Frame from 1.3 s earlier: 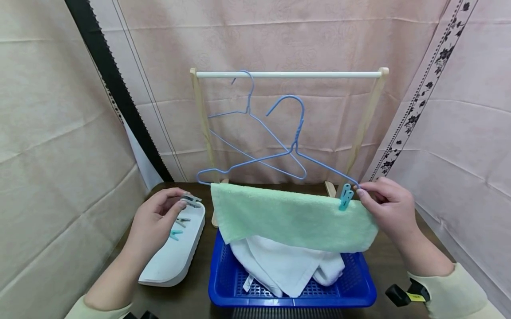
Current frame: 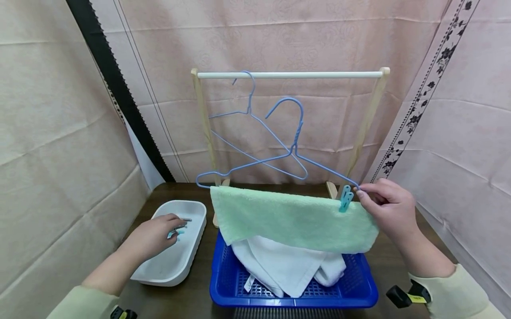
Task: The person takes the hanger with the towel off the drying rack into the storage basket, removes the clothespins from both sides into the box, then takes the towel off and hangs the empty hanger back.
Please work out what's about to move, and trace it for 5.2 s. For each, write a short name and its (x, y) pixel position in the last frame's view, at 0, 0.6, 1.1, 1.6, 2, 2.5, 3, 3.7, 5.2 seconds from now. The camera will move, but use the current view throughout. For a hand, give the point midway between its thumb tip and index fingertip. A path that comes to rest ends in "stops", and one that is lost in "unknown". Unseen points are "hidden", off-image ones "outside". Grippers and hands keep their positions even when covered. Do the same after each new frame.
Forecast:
gray clothespin: (172, 234) (173, 241) (173, 246) (173, 246) (174, 246) (167, 249) stops
left hand: (180, 231) (173, 243) (172, 249) (172, 247) (173, 248) (173, 243) (178, 227) (188, 221) (265, 211)

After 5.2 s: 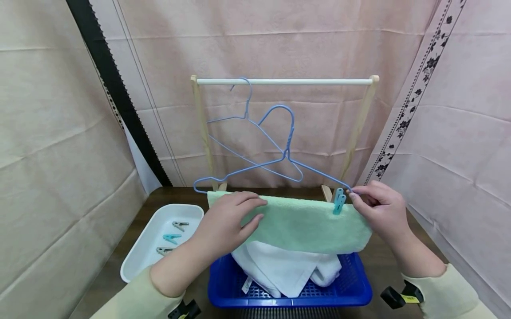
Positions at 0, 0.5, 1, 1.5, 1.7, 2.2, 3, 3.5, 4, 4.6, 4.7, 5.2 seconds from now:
light green towel: (289, 225) (295, 230) (306, 239) (308, 244) (308, 244) (309, 245) (310, 246) (308, 245) (305, 245) (305, 244) (305, 244) (298, 240)
teal clothespin: (339, 201) (337, 202) (335, 203) (335, 203) (336, 202) (337, 201) (335, 208) (332, 209) (331, 205) (323, 201) (321, 201) (309, 200)
left hand: (263, 211) (297, 208) (318, 203) (332, 202) (335, 202) (339, 202) (336, 206) (333, 203) (330, 200) (322, 197) (320, 197) (309, 198)

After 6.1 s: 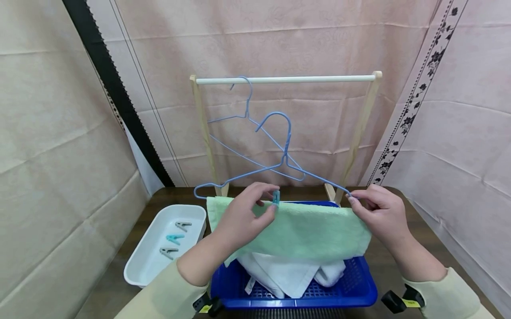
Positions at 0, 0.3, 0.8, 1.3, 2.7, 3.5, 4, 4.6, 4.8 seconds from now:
teal clothespin: (276, 198) (258, 199) (230, 206) (199, 218) (172, 255) (169, 260) (167, 264) stops
left hand: (275, 198) (256, 200) (226, 207) (198, 218) (176, 255) (168, 266) (165, 268) stops

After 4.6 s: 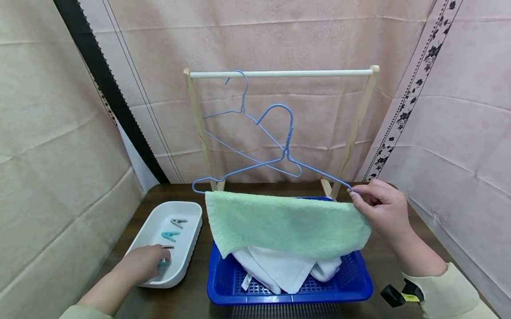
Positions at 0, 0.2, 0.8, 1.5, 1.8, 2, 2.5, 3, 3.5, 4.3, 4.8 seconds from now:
left hand: (161, 267) (160, 267) (162, 260) (174, 231) (186, 218) (191, 212) (200, 204) (206, 202) (207, 203) (213, 212) (220, 220)

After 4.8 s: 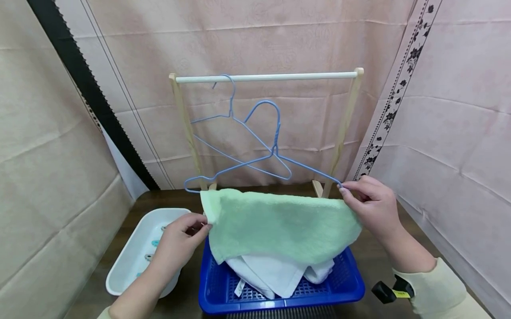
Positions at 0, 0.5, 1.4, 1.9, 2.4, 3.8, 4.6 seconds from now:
left hand: (210, 225) (215, 231) (218, 241) (218, 240) (211, 235) (200, 208) (204, 217)

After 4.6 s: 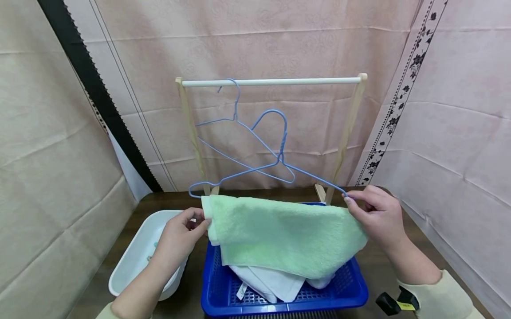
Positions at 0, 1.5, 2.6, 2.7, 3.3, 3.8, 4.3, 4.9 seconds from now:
left hand: (208, 219) (218, 235) (226, 244) (226, 245) (220, 240) (212, 228) (204, 210) (203, 205)

